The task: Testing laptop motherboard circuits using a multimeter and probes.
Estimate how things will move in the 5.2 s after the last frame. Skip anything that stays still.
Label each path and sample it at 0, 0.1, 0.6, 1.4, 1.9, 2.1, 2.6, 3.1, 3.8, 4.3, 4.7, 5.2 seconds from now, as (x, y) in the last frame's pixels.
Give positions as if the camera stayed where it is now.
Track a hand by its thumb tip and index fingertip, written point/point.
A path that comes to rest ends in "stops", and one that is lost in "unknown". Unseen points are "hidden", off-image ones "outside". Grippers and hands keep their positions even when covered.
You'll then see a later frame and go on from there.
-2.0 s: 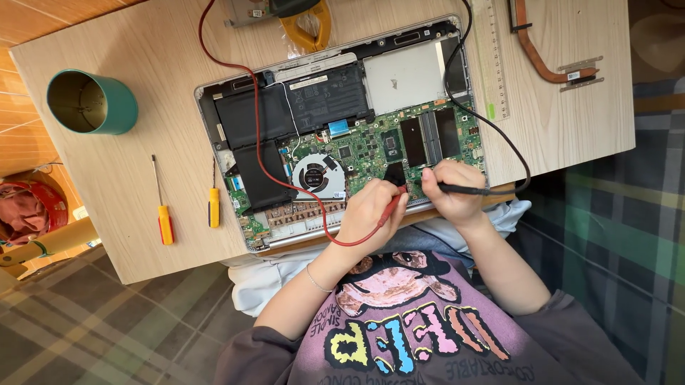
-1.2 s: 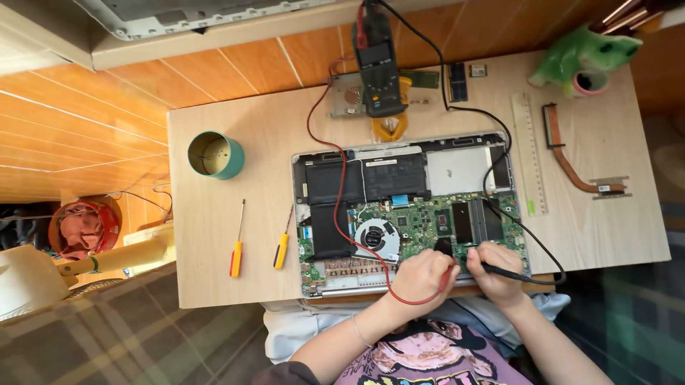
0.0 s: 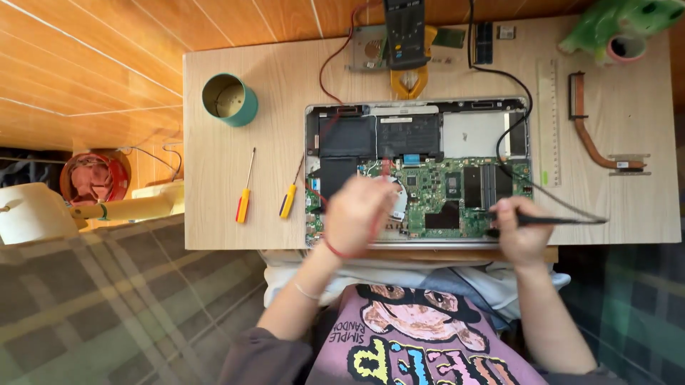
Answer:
red multimeter probe: (381, 198) (364, 186) (366, 186) (353, 135) (356, 117) (359, 113) (428, 81) (442, 82) (445, 84) (449, 88) (447, 85) (435, 81)
black multimeter probe: (527, 219) (540, 195) (495, 126) (536, 113) (522, 117) (537, 106) (539, 104) (517, 97) (512, 96) (519, 99) (516, 97) (513, 97)
left hand: (396, 207)/(399, 191) (386, 204)/(374, 184) (381, 224)/(371, 196) (379, 132)/(391, 114) (355, 110)/(381, 107) (362, 105)/(382, 102) (453, 75)/(456, 75) (463, 81)/(449, 79) (464, 82)/(451, 80) (464, 86)/(449, 84) (464, 83)/(448, 83) (459, 78)/(444, 81)
right hand: (501, 199)/(498, 209) (519, 177)/(512, 188) (472, 108)/(468, 124) (511, 87)/(506, 92) (507, 100)/(491, 106) (540, 91)/(518, 84) (514, 76)/(508, 88) (493, 72)/(498, 91) (490, 72)/(494, 88) (497, 76)/(499, 91) (492, 76)/(494, 91) (491, 74)/(493, 92)

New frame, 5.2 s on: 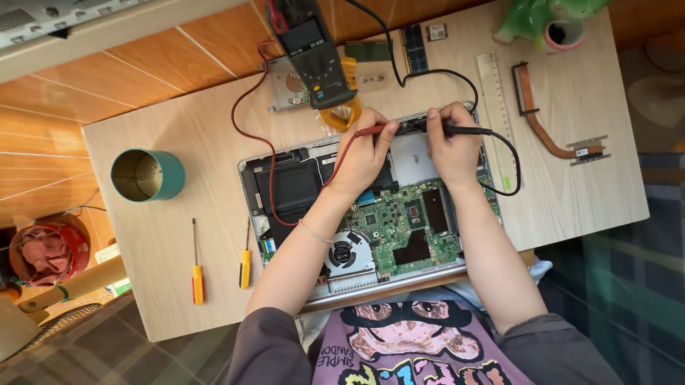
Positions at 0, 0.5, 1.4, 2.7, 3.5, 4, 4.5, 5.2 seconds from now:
red multimeter probe: (374, 129) (379, 132) (363, 140) (380, 125) (382, 125) (386, 127) stops
black multimeter probe: (458, 129) (457, 130) (469, 127) (451, 125) (455, 131) (450, 130) (446, 130) (443, 123)
left hand: (397, 125)/(383, 126) (400, 128)/(386, 128) (384, 134)/(375, 124) (396, 126)/(388, 123) stops
right hand: (431, 110)/(436, 125) (429, 110)/(436, 126) (435, 116)/(441, 106) (457, 109)/(426, 111) (417, 114)/(433, 128) (413, 115)/(428, 129) stops

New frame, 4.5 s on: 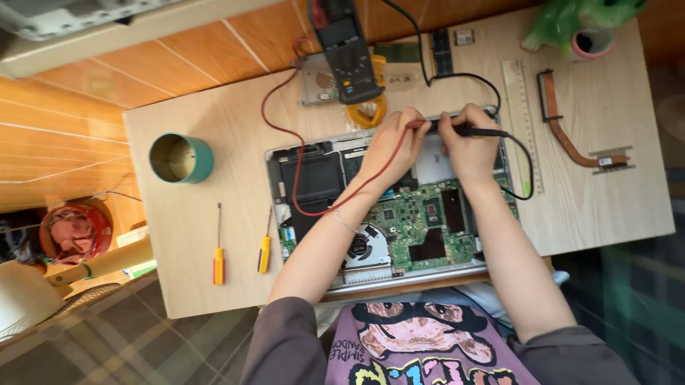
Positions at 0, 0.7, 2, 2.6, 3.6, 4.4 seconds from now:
red multimeter probe: (417, 125) (416, 125) (357, 168) (373, 160) (355, 178) (256, 210)
black multimeter probe: (474, 132) (471, 124) (474, 126) (494, 182) (414, 277) (457, 219)
left hand: (428, 126)/(417, 123) (429, 127)/(415, 124) (371, 169)/(379, 172) (392, 185)/(381, 188) (374, 184)/(369, 181) (275, 203)/(280, 202)
right hand: (441, 115)/(454, 132) (440, 114)/(455, 128) (438, 115)/(457, 130) (489, 151)/(466, 138) (390, 272)/(383, 266) (426, 202)/(427, 196)

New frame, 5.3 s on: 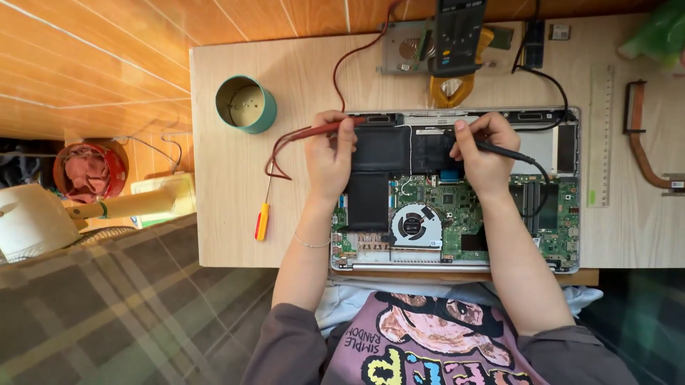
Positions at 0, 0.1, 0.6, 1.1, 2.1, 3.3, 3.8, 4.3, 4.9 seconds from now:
red multimeter probe: (326, 127) (330, 129) (304, 160) (297, 218) (305, 220) (309, 219) (309, 218) (308, 218) (302, 220)
black multimeter probe: (498, 150) (497, 151) (509, 192) (430, 225) (382, 201) stops
left hand: (347, 120)/(347, 121) (352, 122)/(350, 122) (327, 155)/(323, 151) (317, 208)/(317, 209) (326, 206)/(322, 209) (329, 203)/(324, 207) (329, 203)/(324, 206) (328, 203)/(324, 207) (319, 207)/(316, 208)
right hand: (458, 123)/(469, 136) (458, 123)/(470, 136) (475, 166)/(484, 177) (393, 220)/(398, 215) (348, 188)/(363, 201) stops

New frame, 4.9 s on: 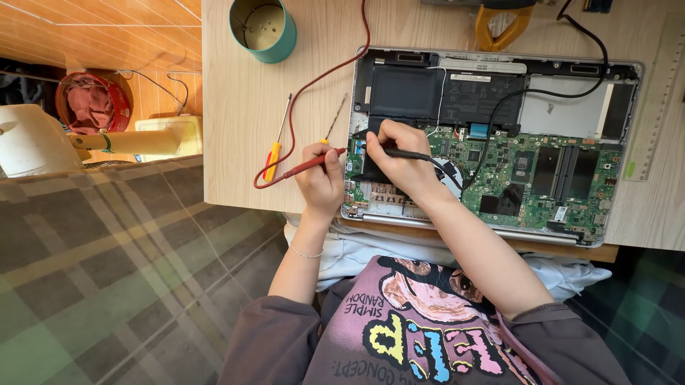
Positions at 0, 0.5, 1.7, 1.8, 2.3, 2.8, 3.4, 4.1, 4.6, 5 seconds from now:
red multimeter probe: (315, 163) (318, 158) (325, 164) (324, 164) (322, 164) (321, 163) (323, 168) (328, 168) stops
left hand: (334, 150)/(331, 152) (338, 146)/(334, 151) (347, 148)/(340, 152) (347, 147)/(341, 151) (347, 148)/(341, 152) (344, 148)/(339, 152) (346, 150)/(342, 156) stops

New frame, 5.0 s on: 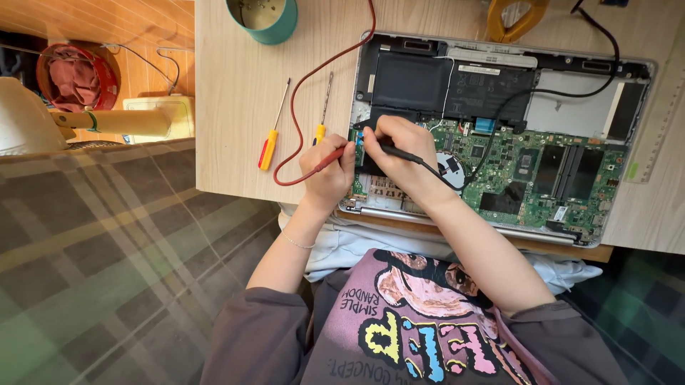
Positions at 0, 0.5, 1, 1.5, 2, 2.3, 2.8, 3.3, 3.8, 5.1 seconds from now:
red multimeter probe: (332, 157) (312, 154) (318, 192) (334, 196) (385, 202) (412, 196) (460, 198) (438, 192) (456, 177) (470, 183)
black multimeter probe: (395, 152) (449, 180) (523, 244) (488, 243) (555, 249) (549, 236) (547, 224) (542, 217) (546, 215) (535, 207)
left hand: (354, 141)/(346, 145) (341, 149)/(338, 150) (346, 189)/(343, 190) (361, 195)/(357, 193) (414, 204)/(406, 199) (436, 200)/(431, 194) (474, 195)/(475, 184) (459, 187)/(457, 181) (481, 177)/(471, 172) (491, 174)/(480, 175)
right hand: (364, 132)/(384, 142) (410, 157)/(408, 156) (501, 214)/(493, 213) (460, 215)/(459, 210) (533, 220)/(539, 225) (520, 205)/(531, 206) (525, 193)/(532, 196) (514, 187)/(526, 191) (516, 183)/(530, 188) (521, 174)/(519, 176)

